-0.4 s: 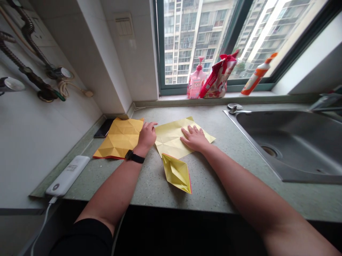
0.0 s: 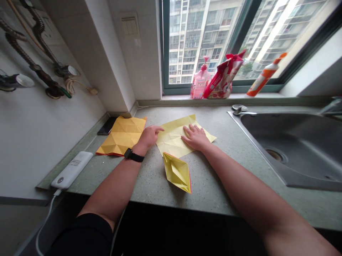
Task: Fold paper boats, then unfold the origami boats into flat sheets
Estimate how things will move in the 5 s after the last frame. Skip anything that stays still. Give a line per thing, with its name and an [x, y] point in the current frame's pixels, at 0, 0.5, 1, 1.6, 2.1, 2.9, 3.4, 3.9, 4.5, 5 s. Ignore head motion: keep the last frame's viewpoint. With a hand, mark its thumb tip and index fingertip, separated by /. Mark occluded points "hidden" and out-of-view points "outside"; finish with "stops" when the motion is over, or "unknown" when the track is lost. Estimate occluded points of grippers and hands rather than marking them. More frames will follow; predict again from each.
pale yellow creased paper sheet: [179, 136] [142, 119] [122, 134] [127, 132] [127, 132] [123, 136] stops
yellow origami boat paper: [177, 172] [177, 172] [177, 172] [177, 172] [177, 172] [181, 167] [183, 157] [182, 141] stops
orange origami boat paper: hidden hidden hidden hidden hidden hidden [177, 167] [192, 182] stops
left hand: [157, 132]/[165, 130] [121, 130]/[121, 124] [100, 140]/[100, 135] [135, 140]/[131, 133] [141, 144]/[135, 133] [170, 132]/[169, 139] [175, 143]/[175, 150] [179, 142]/[174, 130] [173, 135]/[176, 129] [176, 139]/[178, 129]
right hand: [181, 136]/[184, 127] [193, 126]/[195, 117] [193, 127]/[195, 119] [192, 128]/[194, 119] [193, 128]/[194, 120] [178, 158]/[181, 158] [180, 144]/[183, 146] [186, 131]/[187, 133] [182, 132]/[182, 133] [181, 131]/[181, 134]

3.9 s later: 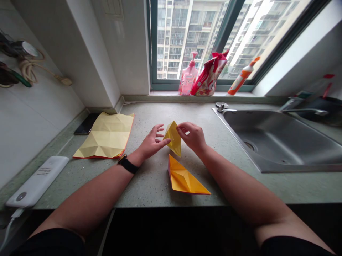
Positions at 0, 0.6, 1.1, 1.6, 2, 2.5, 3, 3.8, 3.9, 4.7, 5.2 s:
yellow origami boat paper: [174, 138] [170, 138] [173, 139] [170, 135] [163, 132] [169, 132] [164, 131] [167, 118] [166, 119] [180, 115] [175, 134]
left hand: [170, 140]/[165, 128] [164, 132]/[167, 126] [167, 136]/[169, 126] [159, 131]/[163, 131] [156, 128]/[158, 130] [159, 128]/[158, 123] [152, 123]/[153, 123] [162, 132]/[161, 125] [160, 130]/[161, 125] [153, 127]/[155, 123] [148, 137]/[159, 130]
right hand: [177, 128]/[178, 130] [173, 129]/[173, 130] [172, 128]/[172, 131] [186, 121]/[187, 124] [175, 125]/[177, 122] [175, 130]/[174, 129] [173, 131]/[172, 130] [177, 125]/[177, 123] [177, 126]/[176, 124] [198, 115]/[200, 114] [207, 115]/[204, 113]

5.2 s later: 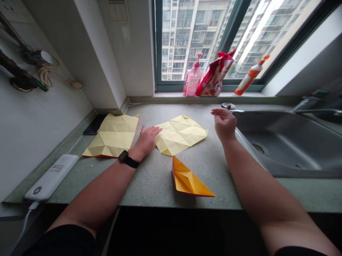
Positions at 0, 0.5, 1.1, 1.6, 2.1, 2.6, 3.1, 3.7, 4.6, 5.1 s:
left hand: [152, 138]/[163, 131] [168, 145]/[168, 134] [170, 158]/[164, 135] [171, 159]/[165, 136] [171, 159]/[165, 136] [171, 158]/[166, 136] [171, 158]/[166, 136] [166, 141]/[163, 129] [163, 131]/[156, 128] [157, 131]/[155, 127]
right hand: [212, 116]/[209, 113] [177, 140]/[174, 135] [191, 130]/[194, 124] [170, 136]/[169, 127] [185, 119]/[189, 112] [175, 130]/[175, 123] [178, 130]/[177, 122] [195, 125]/[197, 119] [180, 141]/[178, 136] [180, 141]/[178, 135]

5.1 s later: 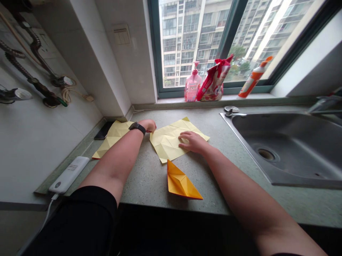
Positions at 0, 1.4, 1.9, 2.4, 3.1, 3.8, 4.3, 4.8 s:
yellow origami boat paper: [175, 139] [117, 138] [121, 139] [112, 141] stops
orange origami boat paper: [180, 183] [180, 183] [180, 183] [180, 183] [172, 174] [182, 136] [170, 145] [170, 144]
pink origami boat: hidden hidden hidden hidden [162, 170] [172, 186] stops
left hand: [157, 136]/[157, 132] [103, 147]/[96, 145] [129, 141]/[125, 134] [139, 125]/[141, 124] [168, 154]/[167, 151] [171, 154]/[170, 151] [165, 139]/[167, 132] [165, 140]/[168, 134]
right hand: [179, 146]/[177, 139] [182, 141]/[180, 128] [182, 140]/[180, 129] [175, 148]/[174, 148] [170, 162]/[174, 163] [183, 128]/[186, 131] [171, 136]/[173, 136] [168, 135]/[170, 136]

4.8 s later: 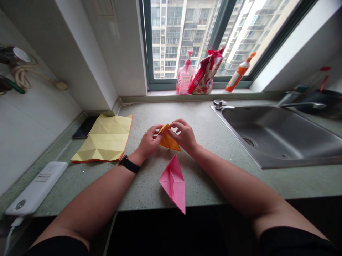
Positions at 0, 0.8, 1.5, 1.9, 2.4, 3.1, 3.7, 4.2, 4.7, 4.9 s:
orange origami boat paper: [169, 139] [169, 130] [164, 130] [164, 126] [166, 131] [171, 134] [161, 128] [167, 122] [169, 120] [167, 119]
left hand: [163, 135]/[164, 128] [159, 130]/[159, 133] [156, 128]/[156, 129] [155, 127]/[154, 128] [164, 135]/[164, 134] [163, 133]/[164, 130] [145, 118]/[152, 120] [164, 136]/[162, 130] [154, 128]/[150, 124] [156, 127]/[148, 120]
right hand: [166, 129]/[167, 130] [183, 117]/[185, 121] [166, 135]/[170, 136] [167, 128]/[172, 133] [169, 127]/[166, 128] [174, 128]/[176, 125] [174, 124]/[176, 124] [181, 119]/[183, 120] [188, 115]/[192, 115] [191, 114]/[193, 113]

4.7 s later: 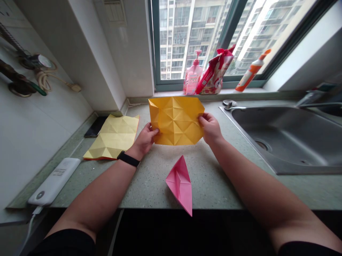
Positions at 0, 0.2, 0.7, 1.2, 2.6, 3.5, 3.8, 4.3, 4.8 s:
orange origami boat paper: [176, 121] [174, 120] [182, 122] [183, 137] [183, 136] stops
left hand: [161, 128]/[157, 124] [162, 128]/[155, 121] [154, 128]/[157, 125] [156, 137]/[165, 133] [169, 160]/[164, 135] [170, 160]/[164, 135] [170, 160]/[164, 135] [170, 159]/[164, 135] [164, 138]/[158, 125]
right hand: [196, 116]/[199, 116] [199, 115]/[201, 114] [207, 112]/[210, 112] [217, 115]/[212, 114] [207, 118]/[212, 114] [193, 122]/[196, 116] [186, 122]/[187, 114] [199, 128]/[203, 122] [200, 128]/[206, 122]

